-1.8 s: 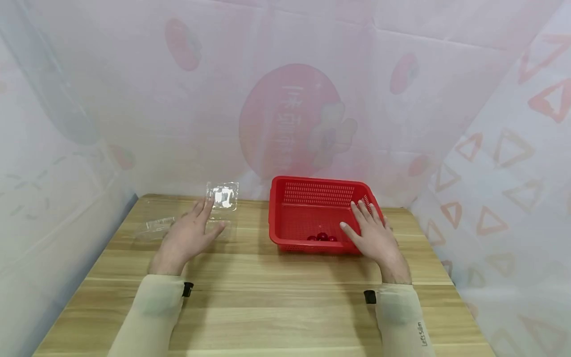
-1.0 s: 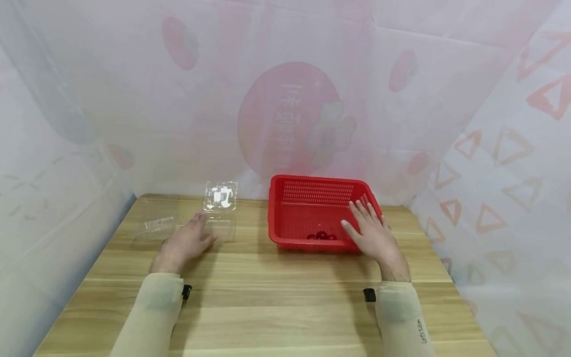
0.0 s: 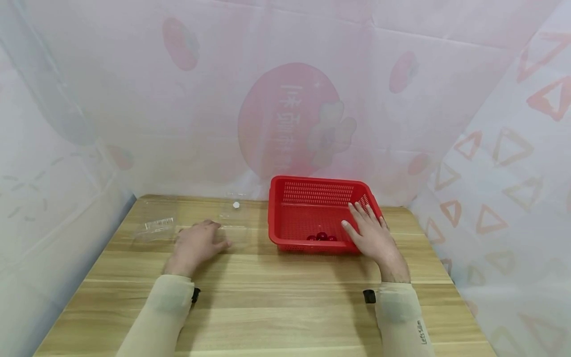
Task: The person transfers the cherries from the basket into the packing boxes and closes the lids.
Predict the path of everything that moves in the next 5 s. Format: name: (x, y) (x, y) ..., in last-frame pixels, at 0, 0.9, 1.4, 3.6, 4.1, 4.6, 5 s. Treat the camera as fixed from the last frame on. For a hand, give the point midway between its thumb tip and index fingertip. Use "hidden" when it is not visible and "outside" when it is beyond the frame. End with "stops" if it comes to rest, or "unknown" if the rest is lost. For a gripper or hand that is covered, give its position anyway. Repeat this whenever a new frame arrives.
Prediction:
clear plastic clamshell box: (232, 222) (242, 225) (237, 227) (243, 228) stops
left hand: (218, 235) (226, 239) stops

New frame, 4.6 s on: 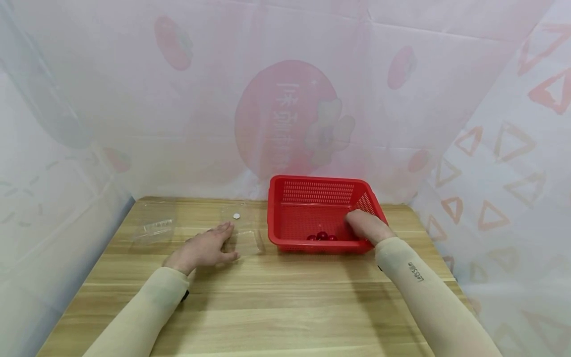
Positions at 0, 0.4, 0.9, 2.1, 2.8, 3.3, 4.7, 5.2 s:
dark red cherry: hidden (351, 229) (349, 229) (327, 215) (299, 215) (278, 215) hidden (245, 245)
right hand: (339, 226) (336, 225) (335, 227) (316, 218) (288, 216) (267, 215) (240, 233) (241, 232)

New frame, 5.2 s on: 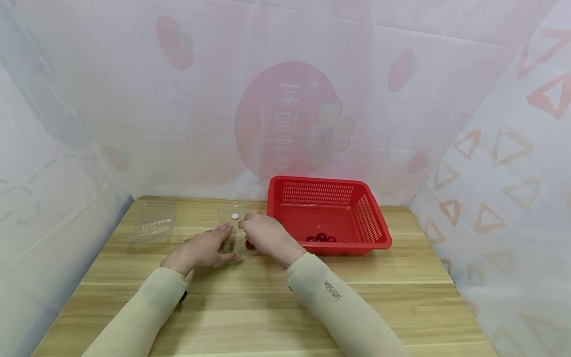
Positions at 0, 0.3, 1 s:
left hand: (229, 241) (228, 241) (209, 241)
right hand: (240, 233) (244, 229) (247, 219)

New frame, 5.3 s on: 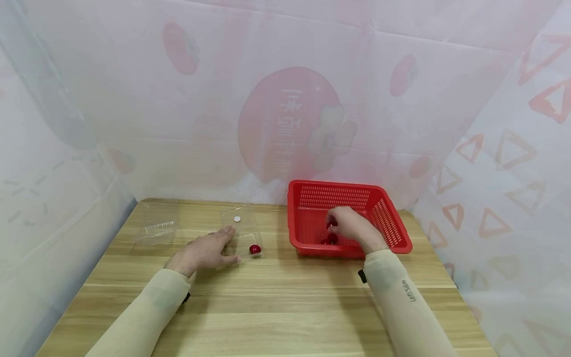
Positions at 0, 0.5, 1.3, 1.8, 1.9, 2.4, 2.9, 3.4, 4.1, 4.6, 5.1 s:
dark red cherry: (333, 222) (318, 219) (293, 219) (280, 222) (277, 224) (262, 233) (247, 240) (241, 245) (242, 251) stops
right hand: (319, 229) (304, 223) (281, 223) (269, 227) (266, 228) (251, 236) (236, 241) (228, 249) (236, 236) (258, 224) (279, 220)

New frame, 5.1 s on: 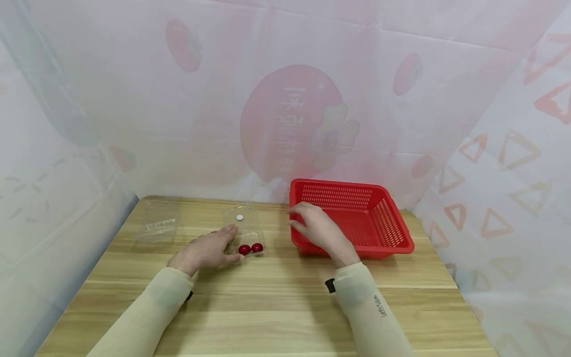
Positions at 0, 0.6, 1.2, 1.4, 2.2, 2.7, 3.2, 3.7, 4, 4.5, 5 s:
dark red cherry: (334, 238) (334, 238) (334, 238) (334, 238) (336, 231) (331, 225) (320, 220) (307, 214) (303, 210) (292, 208) (279, 212)
right hand: (281, 219) (304, 217) (316, 223) (318, 224) (321, 235) (318, 228) (306, 224) (294, 219) (288, 214) (279, 210) (265, 215)

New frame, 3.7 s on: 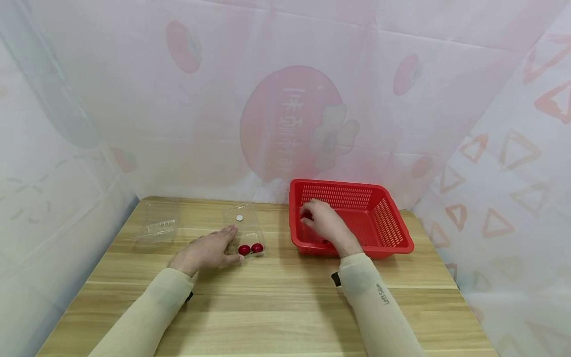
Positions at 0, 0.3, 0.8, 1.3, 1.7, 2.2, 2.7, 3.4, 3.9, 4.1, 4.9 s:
dark red cherry: (307, 214) (302, 211) (292, 208) (278, 212) (270, 216) (263, 219) (257, 225) (249, 234) stops
right hand: (294, 219) (288, 214) (278, 210) (265, 215) (258, 219) (252, 222) (244, 231) (242, 235) (244, 224) (248, 219) (279, 211)

